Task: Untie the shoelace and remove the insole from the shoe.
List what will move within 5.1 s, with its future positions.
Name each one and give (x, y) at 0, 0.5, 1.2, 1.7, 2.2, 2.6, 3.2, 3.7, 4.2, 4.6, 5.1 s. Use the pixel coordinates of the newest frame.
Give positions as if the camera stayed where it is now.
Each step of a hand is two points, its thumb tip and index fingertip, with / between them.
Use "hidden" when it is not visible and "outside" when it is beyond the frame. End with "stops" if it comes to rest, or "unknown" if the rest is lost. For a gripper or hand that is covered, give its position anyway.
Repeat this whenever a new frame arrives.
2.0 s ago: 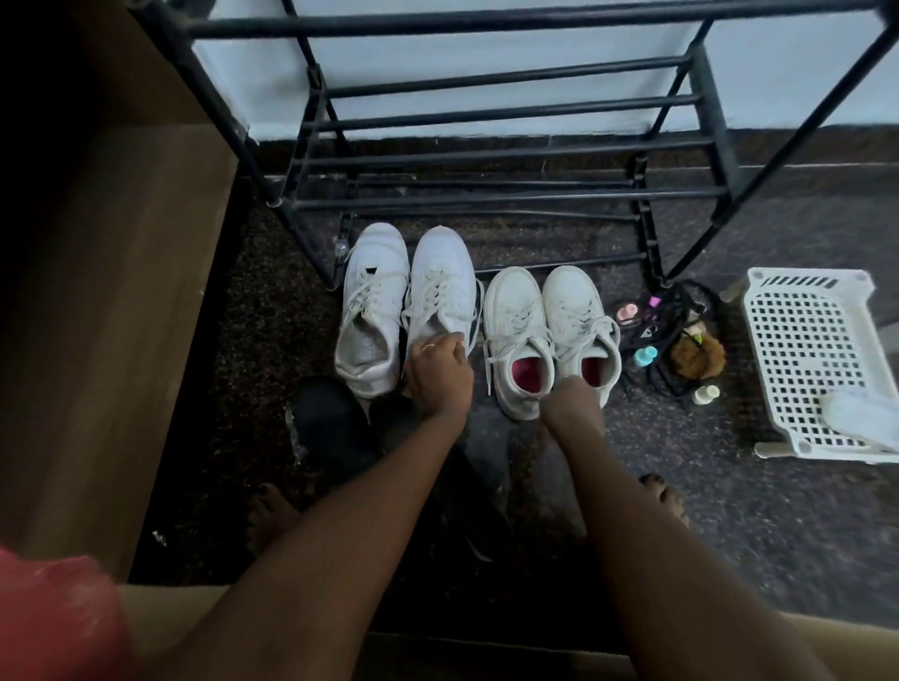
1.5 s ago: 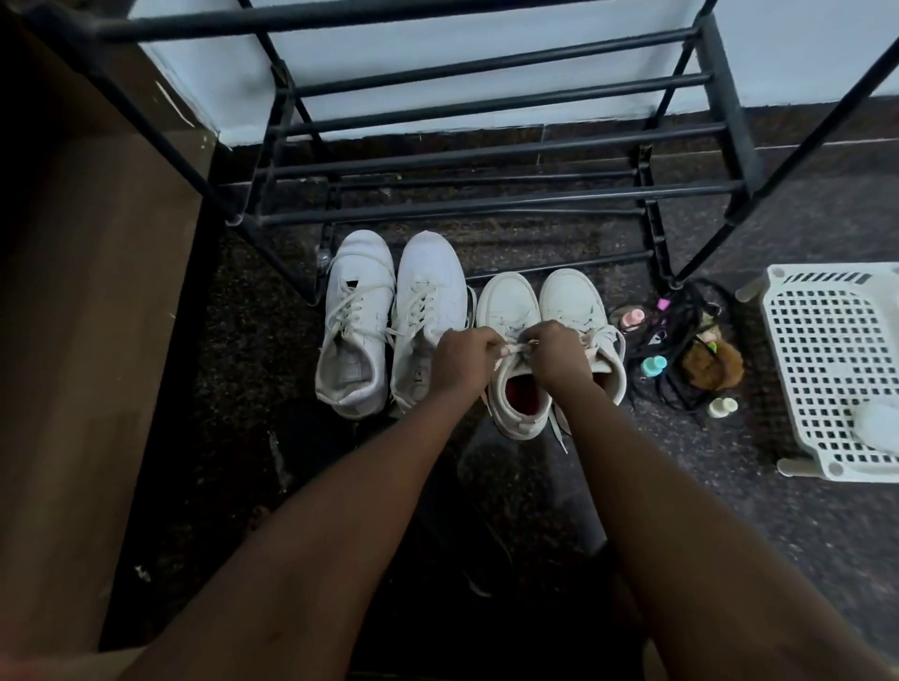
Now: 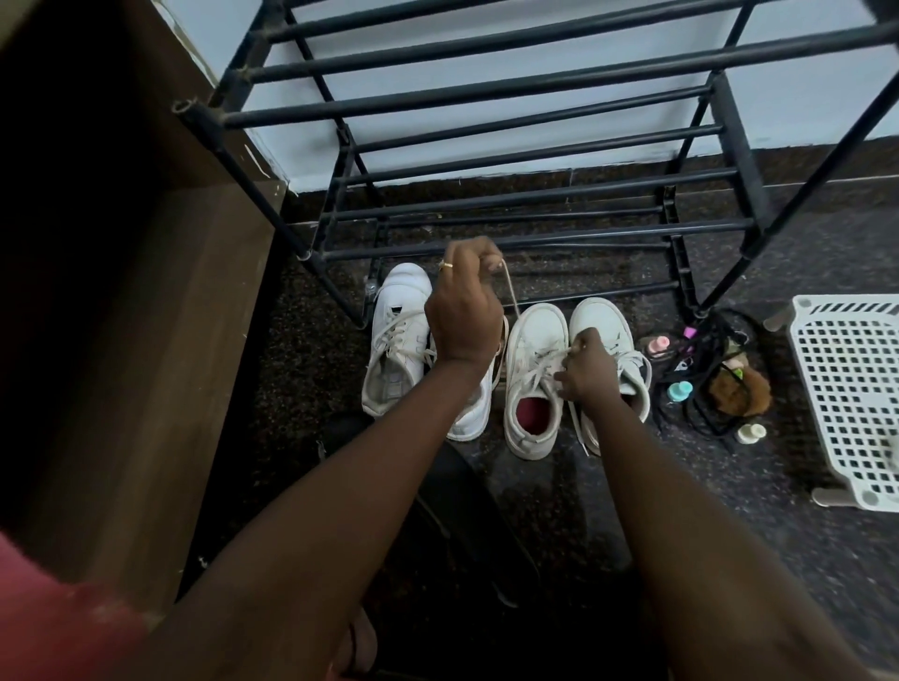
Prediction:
off-white lace-up sneaker (left foot): (535, 379) (537, 375) (536, 373) (534, 374) (532, 380) (529, 395) (520, 413) (533, 376) (533, 371) stops
left hand: (475, 255)/(487, 251) (498, 224)/(507, 230) (526, 378)/(528, 369) (520, 355)/(522, 379) (496, 292)/(503, 314) (474, 211)/(477, 221) (531, 59)/(565, 88) (524, 355)/(516, 345) (508, 394)/(516, 360) (509, 388)/(527, 337) (524, 373)/(534, 350)
right hand: (572, 356)/(570, 349) (618, 237)/(602, 228) (547, 373)/(544, 369) (553, 374)/(557, 367) (565, 329)/(562, 325) (607, 232)/(602, 229) (616, 8)/outside (543, 342)/(543, 319) (566, 384)/(563, 379) (561, 386)/(563, 377) (543, 416)/(552, 410)

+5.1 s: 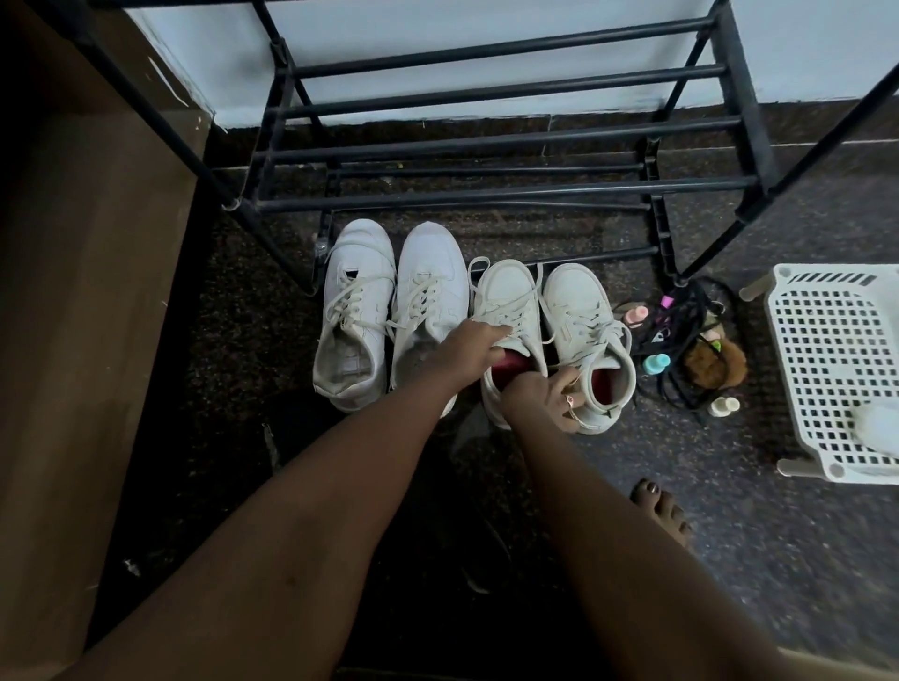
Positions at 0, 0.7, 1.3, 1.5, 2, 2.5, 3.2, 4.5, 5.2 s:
off-white lace-up sneaker (left foot): (510, 341) (508, 340) (505, 339) (508, 340) (509, 335) (511, 339) (503, 318) stops
red insole (left foot): (510, 368) (514, 370) (511, 373) (516, 366) (529, 379) (533, 393) (539, 469) (527, 496) (527, 496)
left hand: (498, 348)/(508, 321) (498, 354)/(510, 330) (509, 346)/(510, 349) (509, 352)/(513, 330) (509, 345)/(507, 317) (506, 361)/(506, 367) (478, 372)/(490, 372) (557, 341)/(558, 333) (603, 338)/(595, 340)
right hand: (517, 393)/(526, 387) (526, 371)/(535, 374) (538, 353)/(546, 352) (529, 364)/(536, 366) (547, 401)/(539, 383) (541, 432)/(549, 410) (576, 546)/(579, 502) (655, 381)/(649, 382) (613, 349)/(601, 339)

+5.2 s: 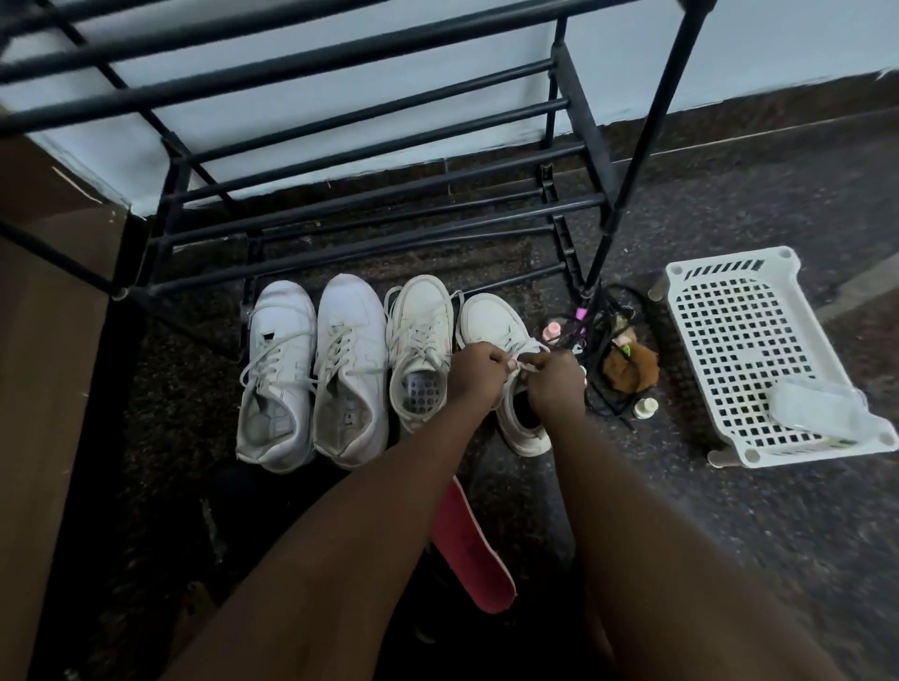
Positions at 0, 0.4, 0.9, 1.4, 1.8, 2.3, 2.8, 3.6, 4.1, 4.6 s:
off-white lace-up sneaker (right foot): (506, 372) (508, 370) (501, 373) (494, 376) (494, 376) (496, 380) (490, 402) (494, 391) (499, 366) (502, 366)
left hand: (511, 359)/(507, 361) (477, 301)/(487, 304) (491, 202)/(509, 188) (468, 351)/(489, 329) (486, 375)/(491, 366) (476, 357)/(464, 359) (443, 240)/(435, 256) (513, 272)/(517, 243) (503, 380)/(509, 345) (482, 395)/(497, 349)
right hand: (524, 367)/(514, 359) (533, 368)/(522, 356) (517, 371)/(517, 365) (498, 379)/(495, 369) (514, 377)/(511, 368) (520, 353)/(504, 343) (542, 240)/(529, 261) (546, 225)/(531, 225) (514, 385)/(511, 393) (515, 374)/(516, 371)

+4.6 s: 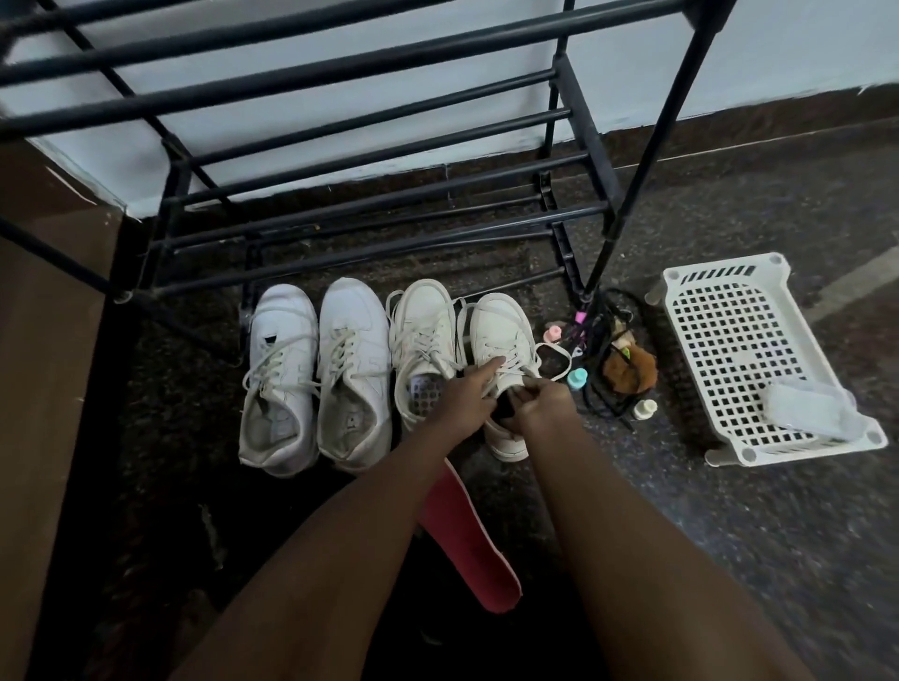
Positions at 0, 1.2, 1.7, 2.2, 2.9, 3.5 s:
red insole (right foot): (504, 409) (509, 392) hidden hidden (515, 405) (520, 397)
left hand: (487, 399)/(500, 354) (492, 381)/(491, 352) (491, 385)/(496, 353) (486, 389)/(496, 360) (497, 384)/(499, 359) (495, 384)/(496, 355)
right hand: (519, 379)/(520, 376) (521, 399)/(539, 407) unknown

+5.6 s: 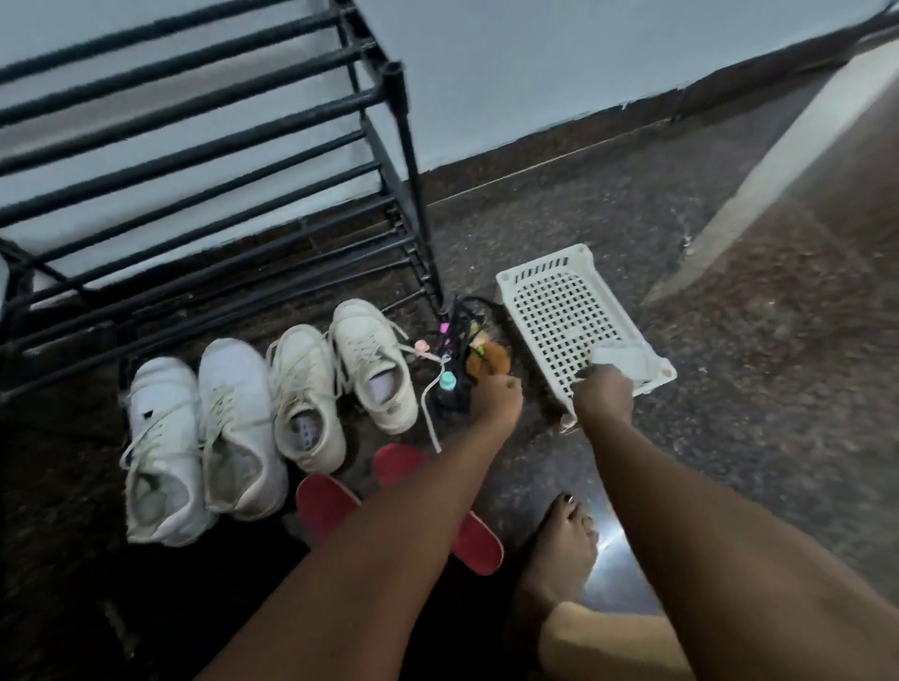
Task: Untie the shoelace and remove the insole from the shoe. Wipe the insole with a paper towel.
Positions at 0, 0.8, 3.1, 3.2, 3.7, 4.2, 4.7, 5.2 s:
white paper towel: hidden (603, 356) outside outside outside outside outside outside
left hand: (513, 386)/(519, 389) (604, 373)/(596, 337) outside outside outside outside outside outside
right hand: (588, 387)/(584, 380) (619, 360)/(609, 364) outside outside outside outside outside outside

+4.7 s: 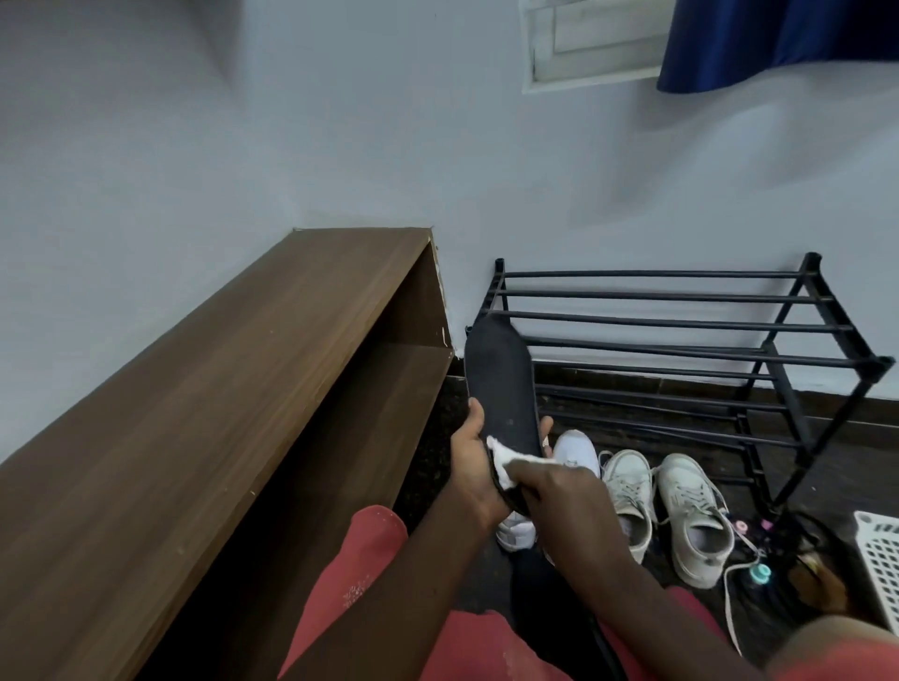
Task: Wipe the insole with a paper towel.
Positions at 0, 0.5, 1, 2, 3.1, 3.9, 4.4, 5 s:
black insole: (503, 407) (488, 373) (498, 355) (526, 365) (541, 380) (544, 359) (533, 370) (531, 361)
white paper towel: (508, 461) (507, 453) (516, 446) (533, 450) (543, 469) (517, 402) (542, 403) (513, 393)
left hand: (483, 396)/(536, 411) (457, 367)/(519, 376) (469, 356)/(534, 364) (491, 358)/(555, 376) (508, 378)/(573, 386) (499, 364)/(573, 376) (508, 379)/(554, 368) (502, 361)/(568, 372)
right hand: (518, 508)/(517, 510) (525, 487)/(514, 490) (542, 459)/(524, 469) (547, 459)/(526, 466) (568, 477)/(546, 487) (549, 407)/(520, 407) (554, 401)/(536, 386) (536, 419)/(512, 415)

